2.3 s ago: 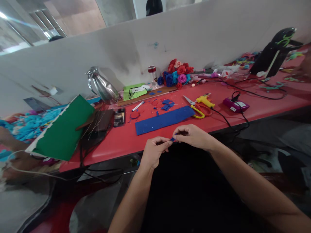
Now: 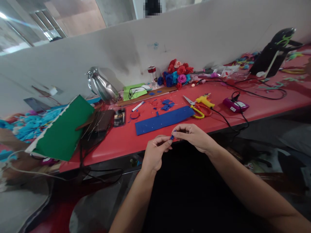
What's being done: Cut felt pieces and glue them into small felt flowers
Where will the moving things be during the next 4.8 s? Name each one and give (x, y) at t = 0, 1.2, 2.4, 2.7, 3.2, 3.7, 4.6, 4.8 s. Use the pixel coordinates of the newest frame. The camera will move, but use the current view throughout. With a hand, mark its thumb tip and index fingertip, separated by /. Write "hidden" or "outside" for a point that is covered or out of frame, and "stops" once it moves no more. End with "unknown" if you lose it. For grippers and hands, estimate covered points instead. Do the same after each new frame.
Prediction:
small blue felt piece: (172, 137) (167, 122) (160, 124) stops
thin metal wire stem: (169, 140) (167, 126) (160, 126) stops
left hand: (174, 141)/(173, 139) (169, 122)/(165, 123) (164, 119)/(158, 120) (162, 118)/(156, 122) (156, 118)/(153, 122) (156, 117)/(155, 119) (155, 118)/(154, 119) (155, 118)/(153, 121)
right hand: (171, 135)/(172, 137) (165, 128)/(165, 129) (161, 127)/(160, 129) stops

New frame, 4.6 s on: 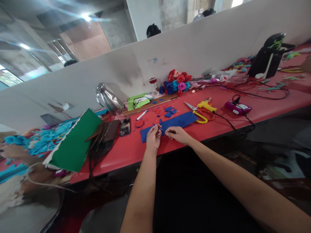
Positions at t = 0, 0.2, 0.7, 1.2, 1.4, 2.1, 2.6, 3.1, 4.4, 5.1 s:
small blue felt piece: (162, 131) (162, 132) (162, 132) (162, 132) (163, 132) (163, 132) (164, 131) (164, 130) (163, 124) (165, 125)
left hand: (159, 125)/(158, 126) (159, 125)/(157, 128) (159, 125)/(156, 129) (159, 125)/(157, 129) (160, 125)/(158, 128) (161, 126)/(158, 129) (164, 127)/(162, 130) (164, 127)/(160, 132) (166, 128)/(166, 130) (168, 130)/(167, 128)
right hand: (166, 134)/(165, 136) (166, 134)/(166, 136) (166, 134)/(166, 136) (166, 134)/(166, 136) (166, 134)/(166, 136) (166, 134)/(166, 136) (166, 133)/(167, 136) (166, 133)/(166, 136) (163, 130)/(163, 125) (166, 125)/(164, 128)

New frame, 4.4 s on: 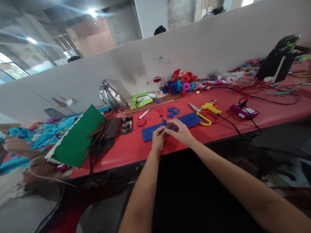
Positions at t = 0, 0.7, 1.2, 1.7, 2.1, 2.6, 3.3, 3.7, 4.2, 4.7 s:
small blue felt piece: (166, 125) (168, 126) (169, 127) (169, 127) (169, 127) (169, 127) (169, 123) (161, 122) (162, 130) (162, 131)
left hand: (169, 129)/(169, 130) (171, 130)/(170, 129) (171, 131)/(171, 129) (172, 131)/(171, 129) (172, 132)/(171, 129) (172, 131)/(171, 130) (171, 130)/(170, 129) (167, 128)/(167, 127) (158, 125)/(159, 125) (158, 125)/(159, 127)
right hand: (166, 130)/(166, 126) (169, 126)/(168, 129) (169, 126)/(170, 131) (170, 125)/(167, 129) (170, 126)/(168, 129) (169, 126)/(169, 128) (168, 128)/(169, 123) (167, 134)/(168, 136) stops

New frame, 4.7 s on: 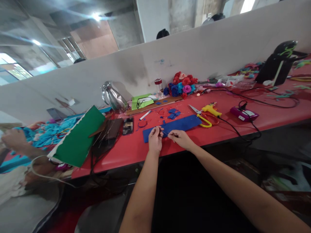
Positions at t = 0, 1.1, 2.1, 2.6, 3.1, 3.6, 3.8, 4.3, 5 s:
small blue felt piece: (163, 131) (163, 132) (164, 132) (163, 132) (160, 130) (159, 129) (159, 129) (159, 130) (158, 125)
left hand: (159, 126)/(160, 128) (160, 126)/(160, 128) (161, 127)/(161, 129) (160, 126)/(160, 128) (156, 125)/(156, 127) (156, 126)/(155, 129) (156, 126)/(155, 129) (157, 126)/(155, 129) (168, 129)/(169, 131)

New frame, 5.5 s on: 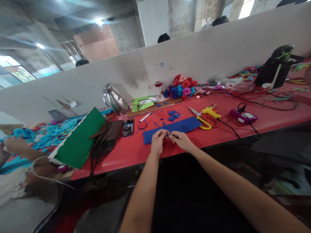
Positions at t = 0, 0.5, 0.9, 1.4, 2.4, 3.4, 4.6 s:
thin metal wire stem: (166, 133) (160, 134) (157, 131) (158, 129) stops
left hand: (167, 130)/(167, 133) (158, 128)/(159, 132) (157, 128)/(159, 133) (160, 128)/(162, 132) (160, 128)/(162, 131) (161, 128)/(163, 132) (164, 129)/(163, 131)
right hand: (169, 136)/(172, 141) (169, 137)/(171, 141) (169, 137)/(171, 141) (169, 137)/(171, 141) (172, 120)/(171, 119) (168, 118)/(167, 118) (168, 125)/(170, 125)

